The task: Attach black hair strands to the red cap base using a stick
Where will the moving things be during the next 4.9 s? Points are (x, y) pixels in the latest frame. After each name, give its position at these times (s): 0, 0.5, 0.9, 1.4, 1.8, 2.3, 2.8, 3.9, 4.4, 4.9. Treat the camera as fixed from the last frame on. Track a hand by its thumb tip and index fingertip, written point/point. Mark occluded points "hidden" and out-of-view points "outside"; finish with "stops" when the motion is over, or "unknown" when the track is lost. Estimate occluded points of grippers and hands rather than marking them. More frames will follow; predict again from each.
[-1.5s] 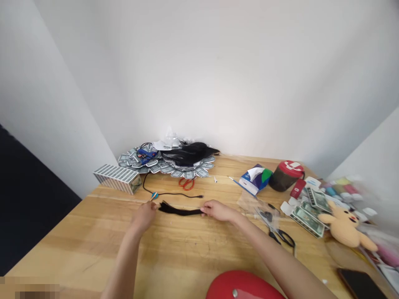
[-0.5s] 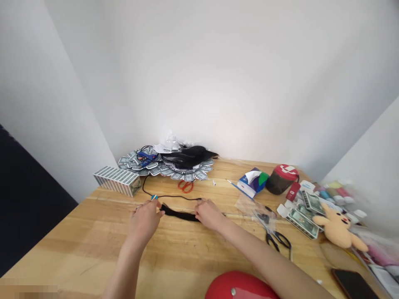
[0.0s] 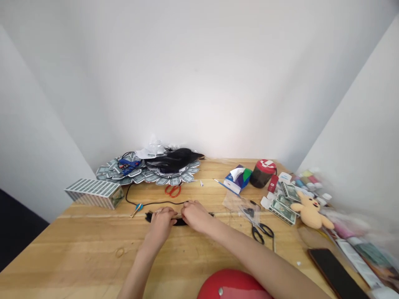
long bundle of black hair: (177, 221) (177, 223) (177, 223) (177, 223) (175, 223) (175, 223) (174, 223) (178, 237) stops
thin lock of black hair: hidden hidden (178, 212) (178, 213) (177, 210) (134, 196) hidden (219, 245) (227, 243) (222, 239)
left hand: (178, 212)/(177, 208) (179, 214)/(178, 214) (177, 212)/(178, 214) (178, 214)/(177, 214) (171, 205)/(171, 205) (123, 191)/(129, 189) unknown

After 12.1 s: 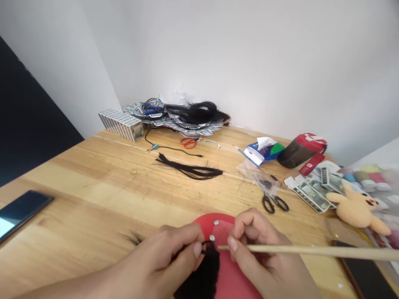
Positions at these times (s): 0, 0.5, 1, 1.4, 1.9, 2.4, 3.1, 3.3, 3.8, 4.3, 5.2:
long wooden stick: (312, 251) (320, 246) (324, 245) (327, 243) (323, 237) (323, 235) (308, 225) (306, 224) (310, 228) (300, 224) (285, 215)
left hand: (207, 245)/(204, 273) (209, 245)/(199, 270) (208, 248)/(194, 266) (207, 250)/(198, 267) (201, 254)/(194, 272) (209, 249)/(198, 271) (201, 255)/(194, 276) (200, 259)/(190, 280) (206, 243)/(200, 265) (208, 249)/(201, 269) (194, 276)/(198, 294)
right hand: (230, 235)/(236, 246) (232, 238)/(238, 245) (233, 235)/(238, 246) (233, 235)/(238, 246) (229, 235)/(236, 245) (226, 233)/(236, 243) (229, 227)/(238, 240) (227, 225)/(236, 237) (229, 230)/(238, 243) (229, 229)/(237, 241) (229, 223)/(237, 231)

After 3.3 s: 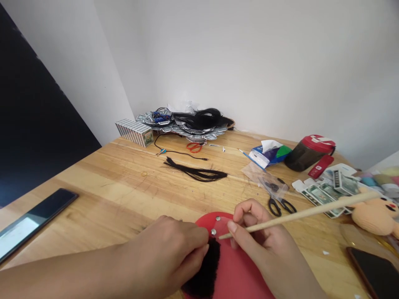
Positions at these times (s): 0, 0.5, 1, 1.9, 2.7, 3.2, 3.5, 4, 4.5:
thin lock of black hair: (209, 243) (209, 235) (213, 236) hidden (204, 243) (204, 238) (204, 238) (199, 230) (198, 227)
long wooden stick: (299, 215) (301, 216) (294, 215) (279, 206) (288, 213) (288, 216) (287, 217) (287, 220) (291, 231)
left hand: (203, 248)/(194, 265) (208, 232)/(202, 251) (210, 239)/(203, 255) (198, 260)/(201, 277) (207, 240)/(205, 260) (205, 231)/(204, 252) (205, 233)/(205, 253) (200, 226)/(206, 248) (198, 219)/(207, 241)
right hand: (228, 217)/(236, 229) (228, 219)/(236, 231) (229, 220)/(236, 230) (228, 214)/(237, 223) (232, 223)/(239, 239) unknown

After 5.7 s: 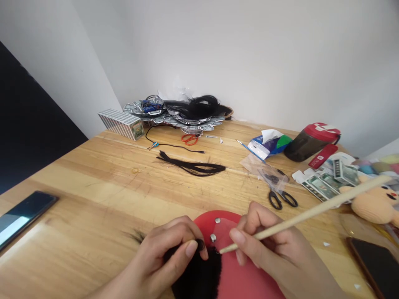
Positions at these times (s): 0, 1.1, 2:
thin lock of black hair: (199, 244) (175, 211) (191, 226)
long wooden stick: (305, 215) (312, 223) hidden
left hand: (197, 241)/(204, 268) (176, 206)/(178, 216) (190, 218)/(187, 249)
right hand: (230, 225)/(252, 250) (237, 217)/(248, 247) unknown

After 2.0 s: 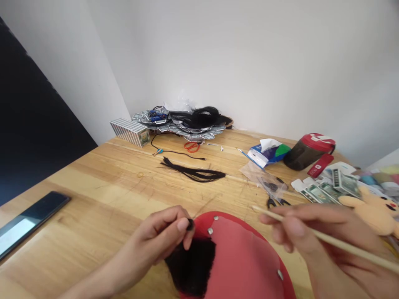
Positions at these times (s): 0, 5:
thin lock of black hair: (190, 224) (206, 242)
left hand: (189, 216)/(186, 245) (207, 239)/(202, 267)

